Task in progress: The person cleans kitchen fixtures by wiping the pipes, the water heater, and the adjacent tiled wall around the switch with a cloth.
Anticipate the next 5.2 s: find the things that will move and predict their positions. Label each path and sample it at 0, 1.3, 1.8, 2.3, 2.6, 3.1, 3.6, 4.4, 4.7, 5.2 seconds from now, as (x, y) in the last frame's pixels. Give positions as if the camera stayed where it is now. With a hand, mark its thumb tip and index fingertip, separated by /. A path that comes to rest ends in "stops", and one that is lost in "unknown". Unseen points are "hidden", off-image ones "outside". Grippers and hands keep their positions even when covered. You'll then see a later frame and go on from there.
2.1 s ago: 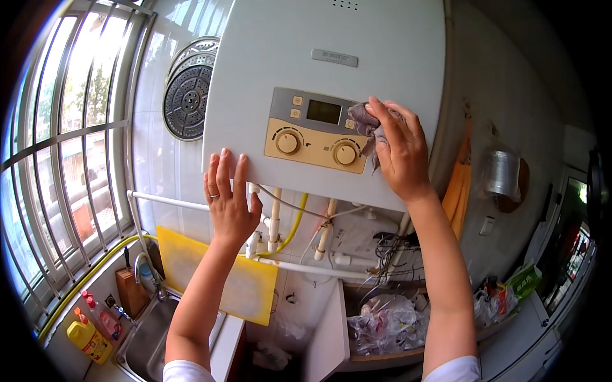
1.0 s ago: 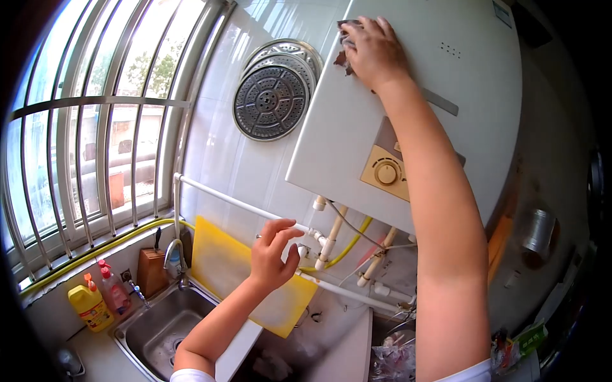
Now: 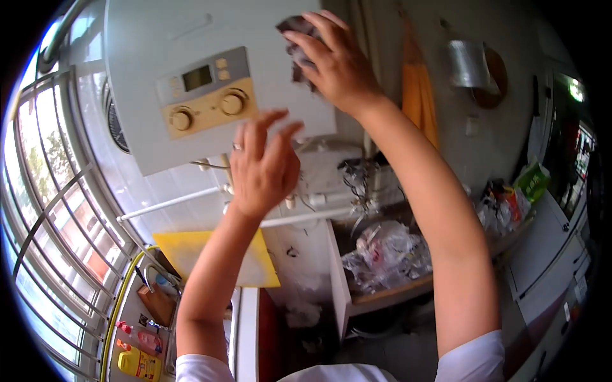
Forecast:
gray cleaning cloth: (299, 48) (336, 106) (335, 69) outside outside outside (312, 21) (309, 10) (318, 38) (305, 1)
left hand: (282, 148)/(296, 124) (321, 90)/(323, 62) (331, 74)/(313, 49) (329, 86)/(321, 51) (329, 87)/(321, 51) (330, 90)/(323, 51) (330, 91)/(324, 51) stops
right hand: (303, 65)/(292, 36) (329, 113)/(344, 82) (329, 85)/(338, 55) outside outside outside (319, 11)/(314, 13) (302, 0)/outside (318, 33)/(316, 26) outside

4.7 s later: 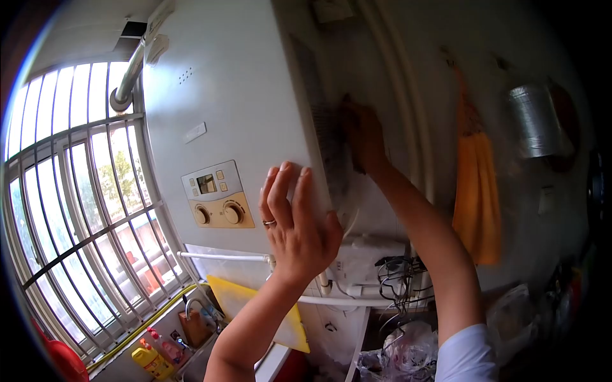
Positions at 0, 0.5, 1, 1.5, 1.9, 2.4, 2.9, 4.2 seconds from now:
gray cleaning cloth: (347, 119) (324, 75) (370, 84) (342, 81) (355, 134) (379, 206) (348, 226) (361, 338)
left hand: (324, 212)/(305, 171) (326, 214)/(308, 172) (326, 215)/(308, 174) (327, 216)/(310, 176) (326, 215)/(309, 174) (320, 218)/(308, 178) (324, 220)/(311, 178) (352, 329)/(359, 326)
right hand: (344, 114)/(345, 104) (317, 68)/(316, 57) (375, 66)/(373, 70) (341, 76)/(338, 69) (349, 132)/(349, 119) (375, 214)/(369, 202) (344, 245)/(344, 215) (364, 311)/(364, 314)

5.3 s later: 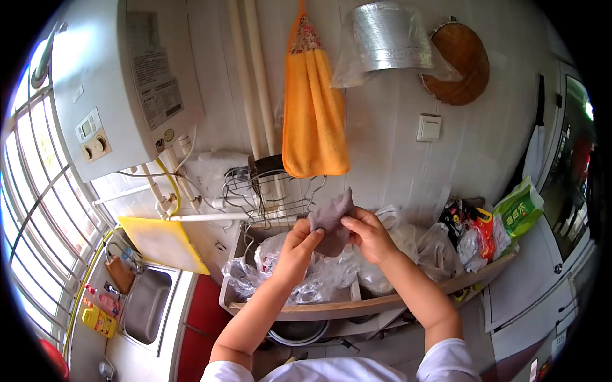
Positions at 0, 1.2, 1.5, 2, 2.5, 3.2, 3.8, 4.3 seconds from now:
gray cleaning cloth: (332, 222) (366, 115) (352, 126) (370, 142) (388, 132) (442, 126) (457, 156) (436, 137)
left hand: (318, 228)/(324, 220) (322, 183)/(326, 173) (349, 199)/(350, 190) (367, 177)/(370, 162) (373, 149)/(372, 115) (361, 162)/(361, 115) (367, 161)/(368, 124) (355, 153)/(364, 115)
right hand: (343, 218)/(333, 213) (367, 127)/(364, 113) (348, 140)/(351, 130) (375, 153)/(366, 150) (390, 144)/(380, 138) (445, 137)/(437, 126) (439, 146)/(434, 135) (437, 139)/(438, 136)

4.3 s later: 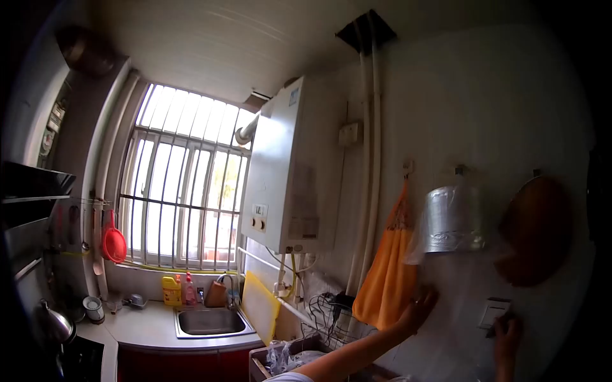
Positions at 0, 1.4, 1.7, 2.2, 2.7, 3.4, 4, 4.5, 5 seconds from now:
gray cleaning cloth: (501, 323) (503, 298) (501, 297) (508, 333) (497, 338) (491, 330) (522, 319) (569, 295) hidden
left hand: (415, 322)/(434, 291) (442, 330)/(459, 286) (443, 329)/(460, 286) (443, 329)/(460, 286) (442, 331)/(459, 287) (442, 331)/(459, 288) (442, 332)/(459, 288) (456, 330)/(474, 298) (499, 344)/(516, 325)
right hand: (500, 325)/(505, 321) (500, 311)/(495, 305) (503, 306)/(497, 296) (505, 341)/(502, 335) (494, 347)/(490, 341) (493, 336)/(489, 331) (522, 324)/(523, 314) (565, 299)/(575, 283) (560, 313)/(566, 301)

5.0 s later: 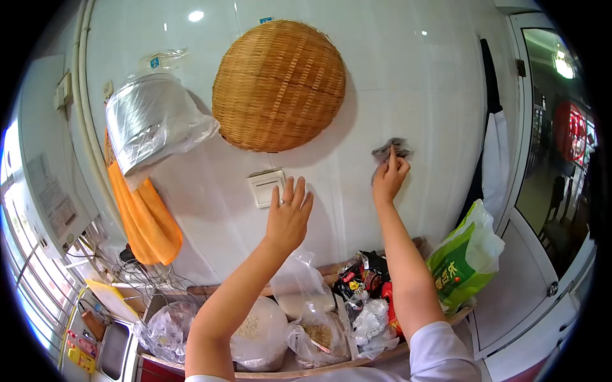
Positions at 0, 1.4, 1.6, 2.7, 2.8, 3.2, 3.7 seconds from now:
gray cleaning cloth: (392, 152) (303, 239) (302, 227) (289, 242) (287, 234) (296, 226) (296, 227)
clear plastic bag of white powder: (302, 290) (286, 292) (304, 316) (294, 312) stops
white plastic bag of oats: (258, 332) (258, 332) (258, 332) (258, 332) (258, 332) (251, 333) (239, 332)
left hand: (301, 219)/(309, 193) (295, 302)/(299, 291) (325, 344)/(313, 327) (235, 370)/(193, 329) (240, 370)/(209, 330) (238, 367)/(237, 343) (241, 331)/(213, 292)
right hand: (379, 162)/(382, 149) (309, 245)/(297, 244) (307, 234)/(296, 231) (298, 243)/(285, 237) (298, 236)/(283, 232) (303, 229)/(294, 221) (304, 229)/(295, 219)

